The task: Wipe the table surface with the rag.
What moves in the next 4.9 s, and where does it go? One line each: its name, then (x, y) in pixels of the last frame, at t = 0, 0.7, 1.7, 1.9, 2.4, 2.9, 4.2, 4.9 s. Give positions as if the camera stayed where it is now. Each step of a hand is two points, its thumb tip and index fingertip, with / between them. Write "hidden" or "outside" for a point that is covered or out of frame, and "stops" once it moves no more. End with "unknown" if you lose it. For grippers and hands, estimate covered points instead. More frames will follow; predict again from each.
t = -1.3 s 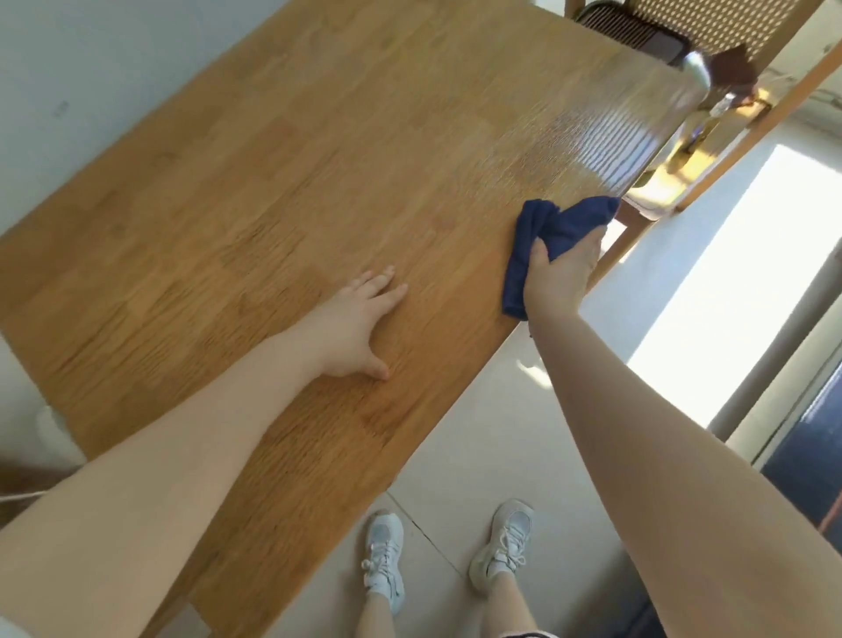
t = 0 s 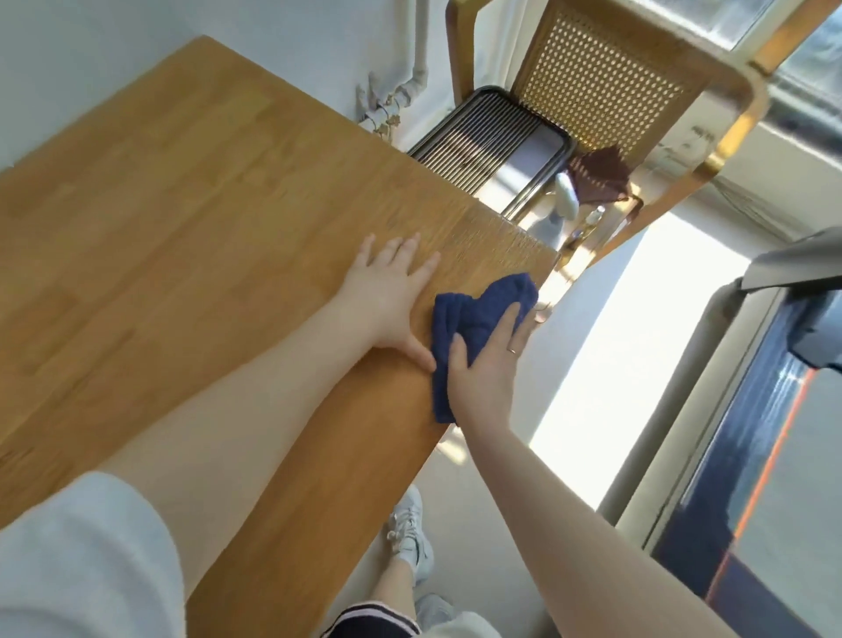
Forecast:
dark blue rag: (474, 329) (520, 256) (381, 173) (382, 166) (318, 132) (266, 91) (313, 132) (453, 214)
left hand: (442, 365)/(439, 243) (447, 361)/(447, 235) (419, 215)/(335, 154) (415, 206)/(333, 148) (270, 113)/(238, 83) (286, 130)/(203, 76) (305, 141)/(248, 97) (495, 249)/(393, 221)
right hand: (462, 331)/(519, 298) (507, 235)/(500, 231) (377, 165)/(364, 126) (377, 158)/(355, 130) (313, 125)/(299, 111) (259, 87)/(246, 77) (307, 125)/(294, 88) (448, 218)/(421, 164)

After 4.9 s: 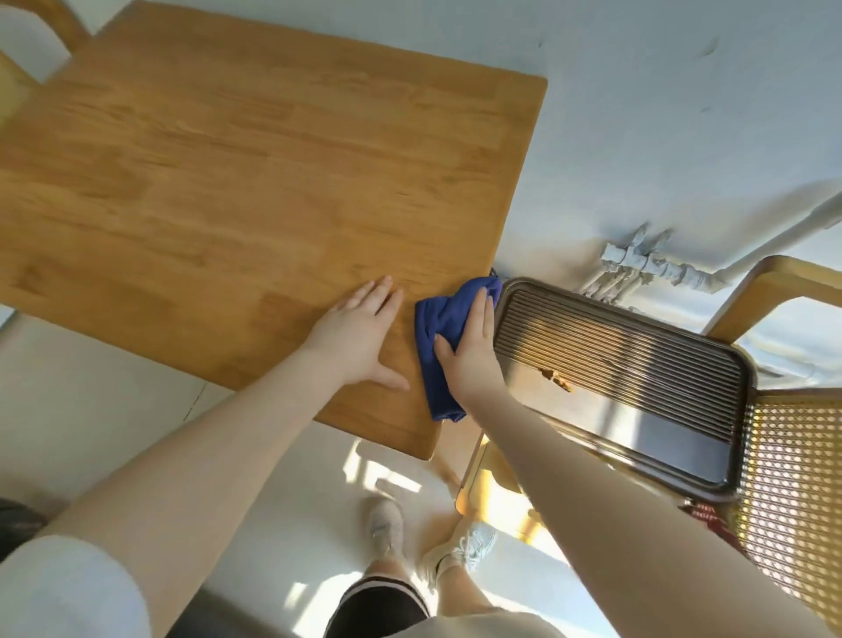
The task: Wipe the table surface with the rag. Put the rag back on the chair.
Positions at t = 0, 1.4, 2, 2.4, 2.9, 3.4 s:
dark blue rag: (447, 335) (208, 458) outside outside outside outside
left hand: (412, 384)/(401, 280) (205, 461)/(164, 405) outside outside outside outside
right hand: (436, 330)/(485, 286) (175, 432)/(177, 403) outside outside outside outside

